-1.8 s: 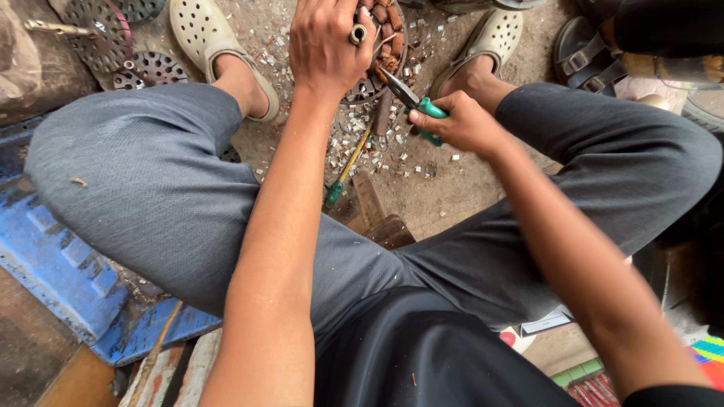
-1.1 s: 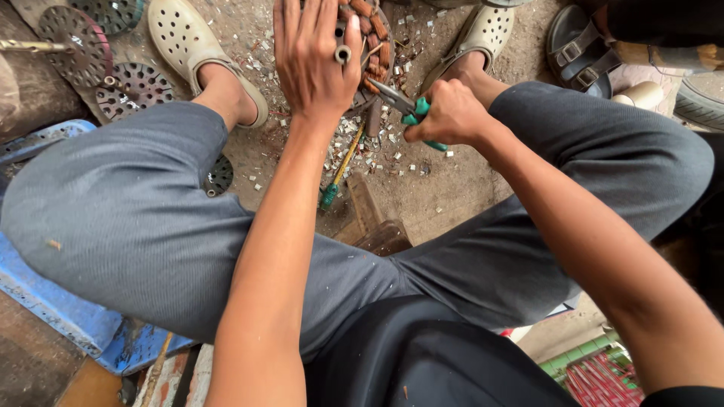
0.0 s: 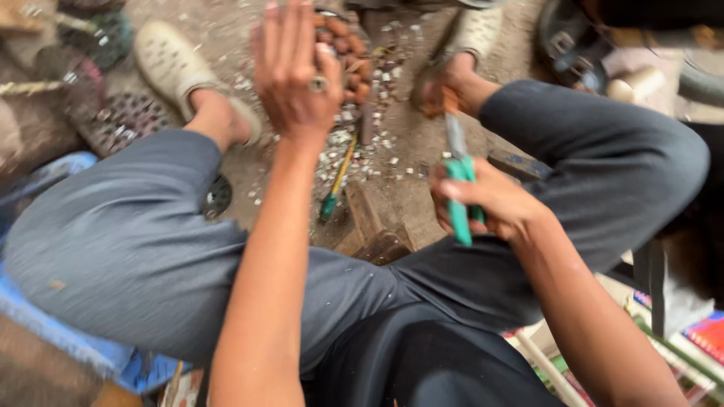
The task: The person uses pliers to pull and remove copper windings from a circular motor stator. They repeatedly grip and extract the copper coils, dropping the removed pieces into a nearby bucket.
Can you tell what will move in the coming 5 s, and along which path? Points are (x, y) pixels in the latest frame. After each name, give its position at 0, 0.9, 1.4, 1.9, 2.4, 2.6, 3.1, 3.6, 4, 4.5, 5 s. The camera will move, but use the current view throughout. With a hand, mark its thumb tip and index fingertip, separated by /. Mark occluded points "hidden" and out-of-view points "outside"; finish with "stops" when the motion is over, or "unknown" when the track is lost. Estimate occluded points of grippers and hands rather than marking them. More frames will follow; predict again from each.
green-handled long-nose pliers: (458, 164) (435, 96) (499, 23) (407, 76) (404, 51) (417, 64) (421, 117) (410, 139) (383, 160) (386, 150) (377, 148)
round motor stator with copper windings: (326, 63) (318, 76) (318, 78) (325, 60) (330, 38) (334, 56) (327, 68) (323, 70) (323, 63) (321, 59) (321, 56)
copper wire coil: (441, 102) (432, 60) (423, 21) (423, 21) hidden hidden hidden hidden hidden hidden hidden
left hand: (313, 52)/(298, 2) (305, 51)/(292, 8) (308, 55)/(294, 10) (313, 46)/outside (314, 35)/outside (320, 45)/outside (325, 43)/outside (348, 43)/outside (350, 49)/outside (345, 45)/outside (344, 40)/outside
right hand: (445, 188)/(446, 195) (443, 128)/(458, 86) (488, 39)/(492, 18) (405, 86)/(409, 78) (405, 64)/(414, 36) (404, 59)/(415, 54) (424, 91)/(414, 90) (403, 181)/(393, 128) (388, 198)/(372, 160) (398, 177)/(389, 139) (393, 176)/(382, 124)

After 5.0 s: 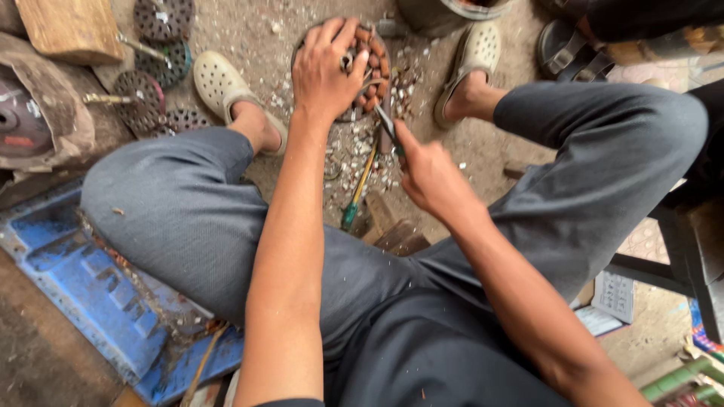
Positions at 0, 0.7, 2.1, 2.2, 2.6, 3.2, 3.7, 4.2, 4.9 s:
green-handled long-nose pliers: (396, 140) (397, 128) (402, 144) (400, 143) (395, 122) (399, 144) (394, 163) (395, 168) (398, 136)
right hand: (412, 164)/(399, 119) (417, 157)/(414, 138) (394, 145)/(388, 149) (390, 155)/(392, 151) (420, 147)/(413, 125) (396, 163)/(396, 143) (400, 199)/(385, 157) (401, 205)/(395, 157) (410, 162)/(407, 132)

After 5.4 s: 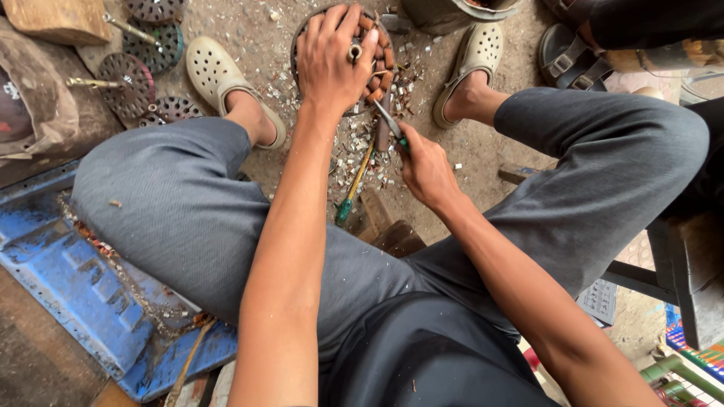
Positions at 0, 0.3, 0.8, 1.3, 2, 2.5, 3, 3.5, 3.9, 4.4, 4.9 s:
green-handled long-nose pliers: (398, 133) (399, 138) (402, 137) (393, 142) (394, 141) (406, 139) (420, 129) (399, 149) (436, 168) (499, 36) (452, 105)
copper wire coil: (376, 95) (377, 96) (375, 99) (373, 100) (374, 106) (375, 102) (376, 109) (385, 92) (439, 118) hidden hidden
right hand: (399, 148)/(397, 122) (400, 151)/(401, 132) (386, 153)/(402, 161) (374, 157)/(403, 168) (392, 166)/(404, 166) (407, 163)/(413, 156) (412, 146)/(419, 147) (413, 134)/(391, 158) (432, 177)/(421, 186) (500, 60)/(510, 7) (454, 135)/(450, 103)

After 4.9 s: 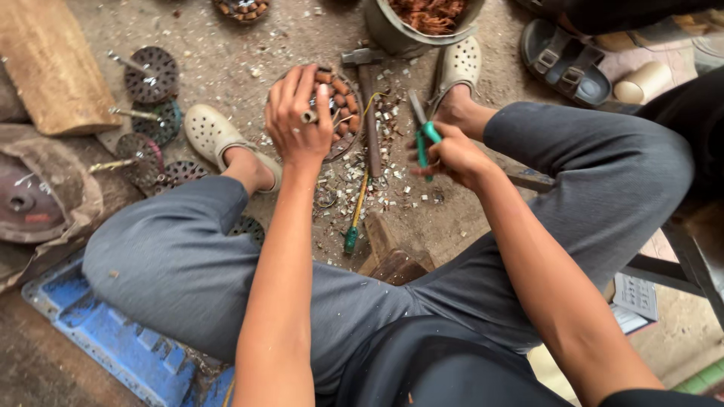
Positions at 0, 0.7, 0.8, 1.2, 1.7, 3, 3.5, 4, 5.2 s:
green-handled long-nose pliers: (424, 130) (401, 147) (402, 148) (401, 138) (385, 135) (391, 130) (365, 133) (391, 149) (385, 144)
right hand: (430, 159)/(424, 128) (414, 172)/(394, 135) (415, 171)/(394, 137) (421, 149)/(409, 131) (423, 140)/(377, 113) (408, 141)/(368, 125) (415, 141)/(360, 125) (395, 160)/(371, 123) (403, 158)/(367, 124)

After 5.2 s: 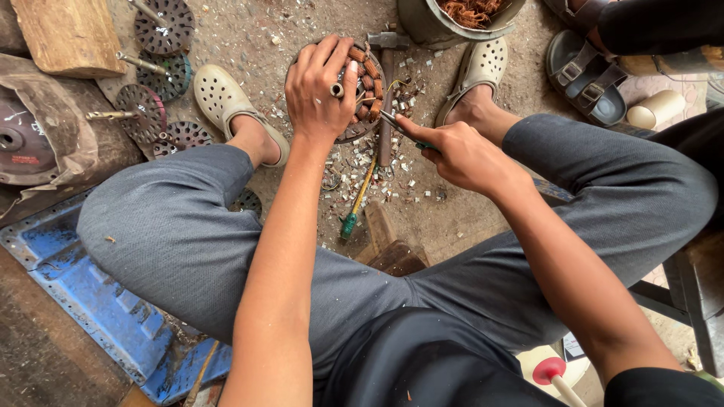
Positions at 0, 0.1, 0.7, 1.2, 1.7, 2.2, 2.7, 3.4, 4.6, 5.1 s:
green-handled long-nose pliers: (409, 135) (413, 134) (413, 134) (418, 116) (417, 126) (402, 146) (405, 130) (408, 143) (419, 145) (421, 108)
left hand: (352, 63)/(346, 39) (351, 63)/(345, 40) (348, 62)/(346, 40) (352, 66)/(349, 43) (349, 63)/(345, 39) (347, 72)/(354, 51) (349, 71)/(354, 51) (348, 70)/(330, 48) stops
right hand: (425, 153)/(395, 110) (427, 153)/(397, 112) (418, 141)/(390, 106) (433, 134)/(436, 103) (419, 124)/(420, 149) (401, 169)/(402, 170) (424, 142)/(424, 112) (408, 142)/(402, 164) (426, 177)/(429, 167) (424, 121)/(433, 91)

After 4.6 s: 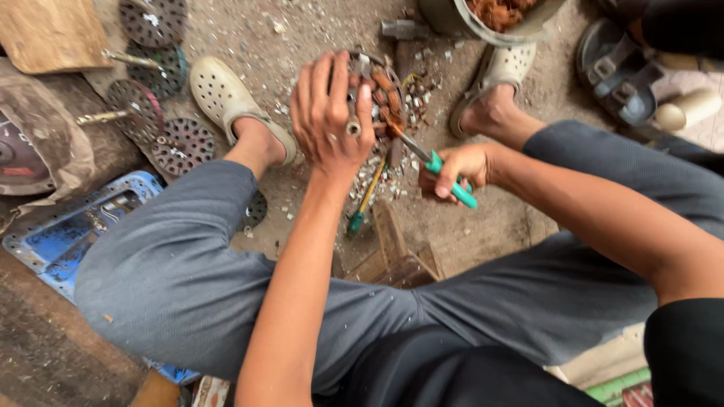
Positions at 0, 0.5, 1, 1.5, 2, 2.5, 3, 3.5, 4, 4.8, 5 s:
green-handled long-nose pliers: (433, 164) (439, 135) (419, 177) (538, 51) (479, 141) (434, 176) (449, 175) (442, 172) (412, 212) (418, 161) (428, 170)
round motor stator with copper windings: (354, 106) (353, 113) (346, 119) (356, 117) (356, 113) (353, 107) (357, 103) (359, 104) (357, 103) stops
left hand: (361, 85)/(341, 53) (361, 90)/(342, 60) (358, 94)/(338, 62) (363, 90)/(344, 60) (364, 87)/(344, 56) (367, 77)/(342, 44) (386, 87)/(347, 36) (390, 93)/(349, 32) (388, 87)/(347, 31) (389, 84)/(348, 30) (388, 81)/(347, 27)
right hand: (439, 200)/(442, 187) (441, 148)/(453, 118) (431, 159)/(413, 187) (527, 100)/(558, 39) (483, 170)/(491, 129) (434, 196)/(435, 162) (443, 200)/(445, 184) (437, 193)/(437, 181) (411, 227)/(410, 221) (418, 175)/(436, 167) (427, 177)/(425, 187)

